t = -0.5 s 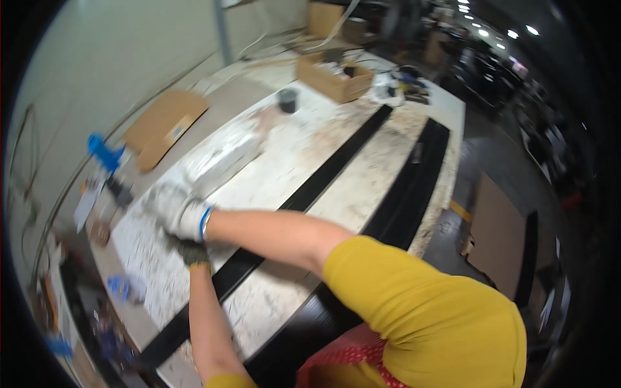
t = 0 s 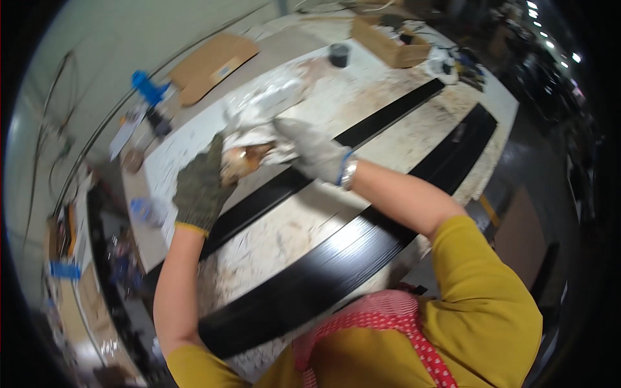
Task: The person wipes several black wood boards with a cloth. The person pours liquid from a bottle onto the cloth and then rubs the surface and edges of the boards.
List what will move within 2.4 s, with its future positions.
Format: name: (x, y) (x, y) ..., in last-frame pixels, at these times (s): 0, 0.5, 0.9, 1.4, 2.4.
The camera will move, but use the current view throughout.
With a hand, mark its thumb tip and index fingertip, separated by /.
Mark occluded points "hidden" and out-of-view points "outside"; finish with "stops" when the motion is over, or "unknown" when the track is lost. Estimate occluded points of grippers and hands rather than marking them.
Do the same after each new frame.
plastic bottle with orange cap: (233, 163) (226, 195) (222, 201) (217, 160) (184, 226)
white cloth: (270, 143) (280, 176) (281, 190) (279, 162) (218, 332)
left hand: (230, 182)/(219, 135) (210, 196)/(220, 156) (213, 209)/(221, 171) (235, 173)/(213, 154) (166, 337)/(160, 324)
right hand: (277, 128)/(267, 130) (299, 152)/(287, 168) (296, 156)/(279, 174) (298, 167)/(296, 149) (229, 321)/(223, 322)

